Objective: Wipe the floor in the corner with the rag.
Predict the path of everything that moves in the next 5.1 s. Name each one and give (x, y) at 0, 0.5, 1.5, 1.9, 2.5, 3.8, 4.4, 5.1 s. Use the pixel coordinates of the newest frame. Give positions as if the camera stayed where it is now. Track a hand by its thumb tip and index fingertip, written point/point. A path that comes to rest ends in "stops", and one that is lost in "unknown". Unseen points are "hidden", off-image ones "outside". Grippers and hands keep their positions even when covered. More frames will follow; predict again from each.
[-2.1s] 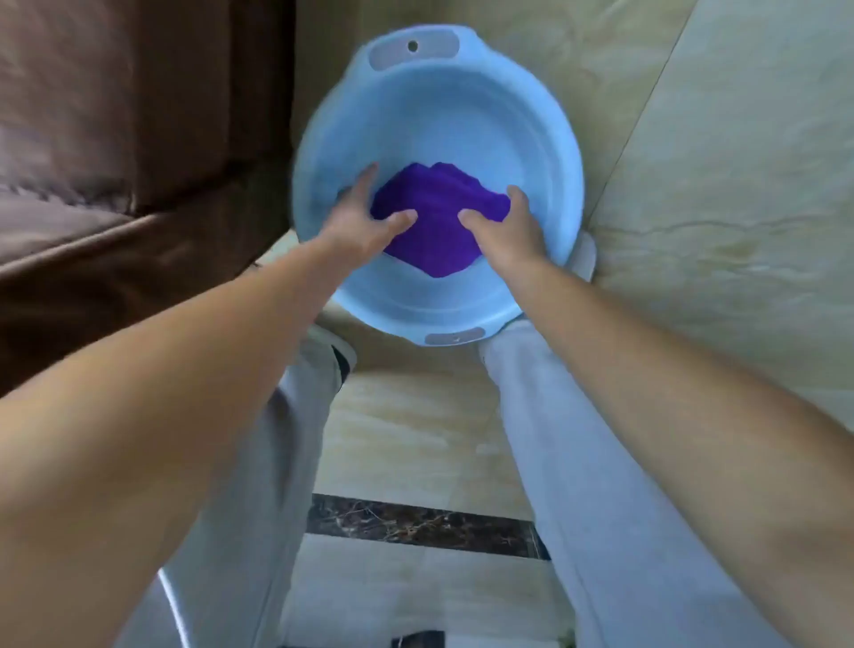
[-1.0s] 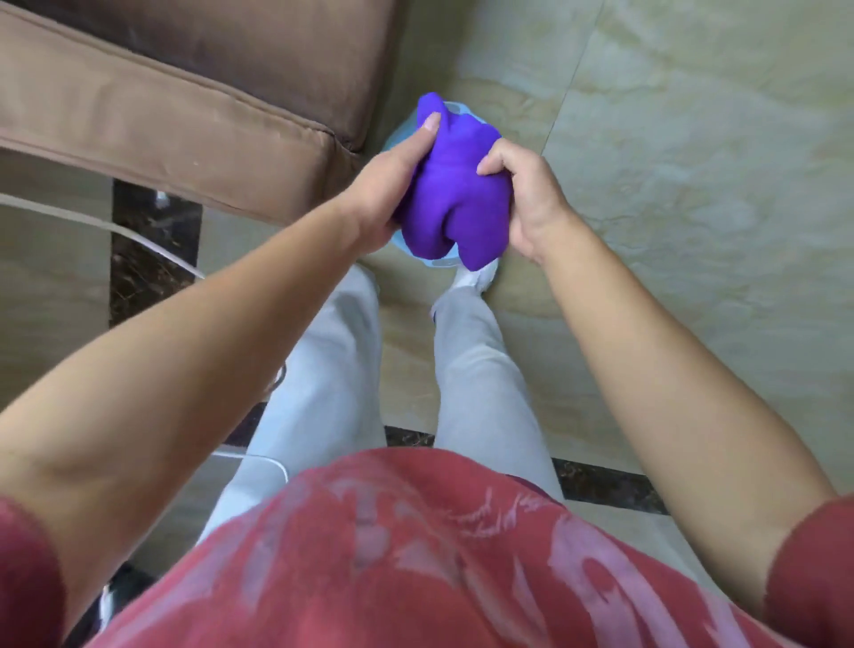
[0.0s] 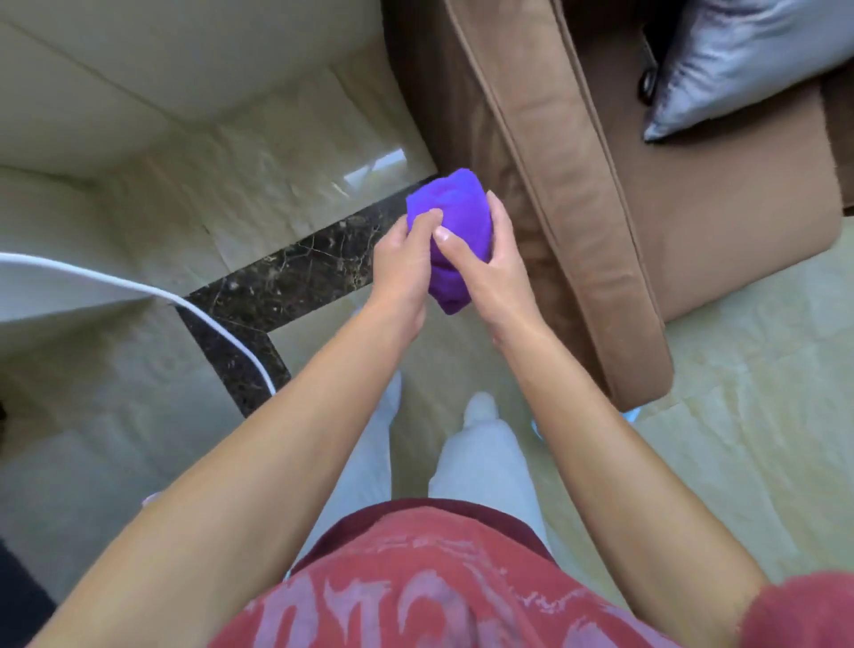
purple rag: (451, 233) (339, 77) (357, 65) (318, 88) (347, 72) (164, 169) (163, 156) (100, 192)
left hand: (440, 219)/(448, 216) (315, 53)/(329, 73) (263, 161)/(247, 144) (255, 169)/(231, 150) (255, 184)/(229, 157) (196, 253)/(168, 225) (209, 281)/(164, 256) (211, 334)/(175, 308)
right hand: (437, 234)/(484, 196) (329, 80)/(340, 38) (363, 74)/(363, 48) (308, 97)/(318, 73) (344, 83)/(357, 61) (182, 202)/(165, 175) (172, 190)/(164, 159) (114, 220)/(111, 209)

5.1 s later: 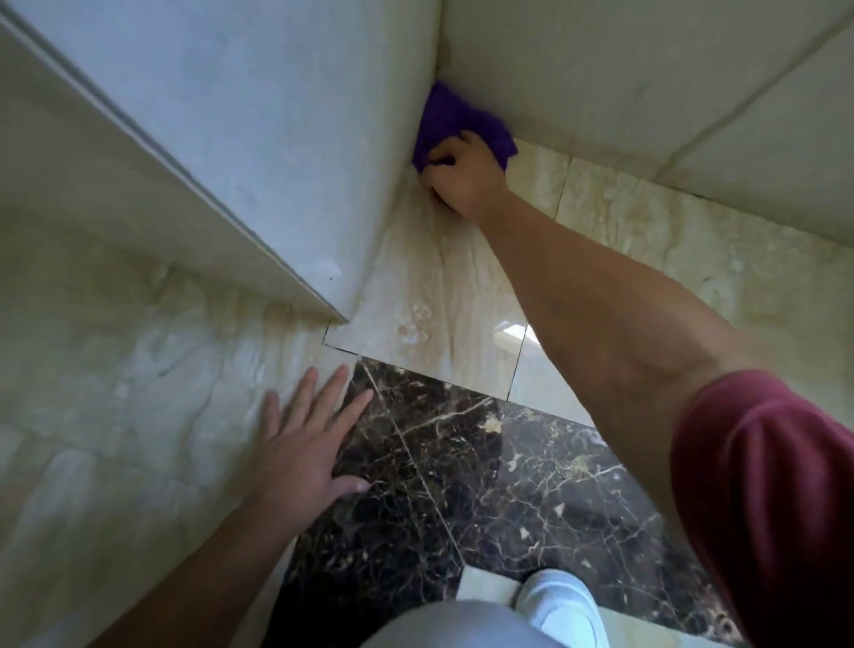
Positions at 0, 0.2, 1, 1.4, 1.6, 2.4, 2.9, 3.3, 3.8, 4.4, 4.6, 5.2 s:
purple rag: (460, 132) (463, 131) (404, 271) (355, 348) (324, 367) (269, 376) (182, 323) (32, 278) outside outside outside outside
left hand: (372, 483)/(365, 383) (373, 479)/(363, 379) (303, 455)/(304, 388) (145, 441)/(130, 393) (87, 408)/(50, 346) (9, 423)/outside outside outside outside outside outside outside
right hand: (428, 181)/(432, 165) (427, 178)/(447, 131) (396, 325)/(381, 278) (332, 392)/(342, 340) (301, 415)/(325, 340) (273, 447)/(267, 382) (157, 403)/(173, 326) (8, 354)/(26, 279) outside outside outside outside

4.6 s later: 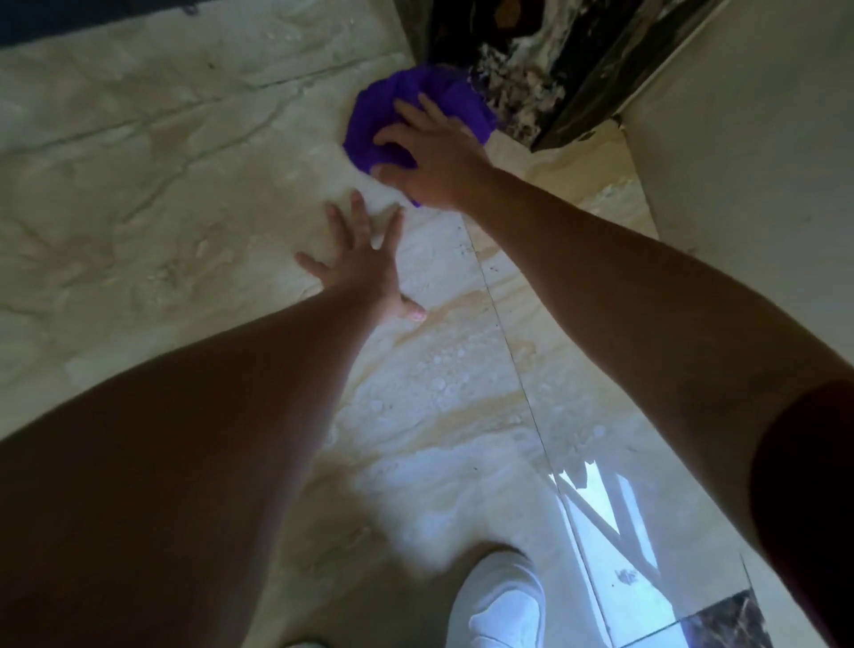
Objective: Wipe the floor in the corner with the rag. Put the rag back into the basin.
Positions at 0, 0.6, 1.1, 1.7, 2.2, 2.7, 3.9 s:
purple rag: (419, 128) (608, 173) (653, 327) hidden hidden hidden outside
left hand: (421, 317)/(397, 206) (420, 319)/(399, 207) (412, 304)/(373, 229) unknown
right hand: (379, 176)/(378, 141) (605, 218)/(599, 194) (671, 331)/(651, 315) unknown

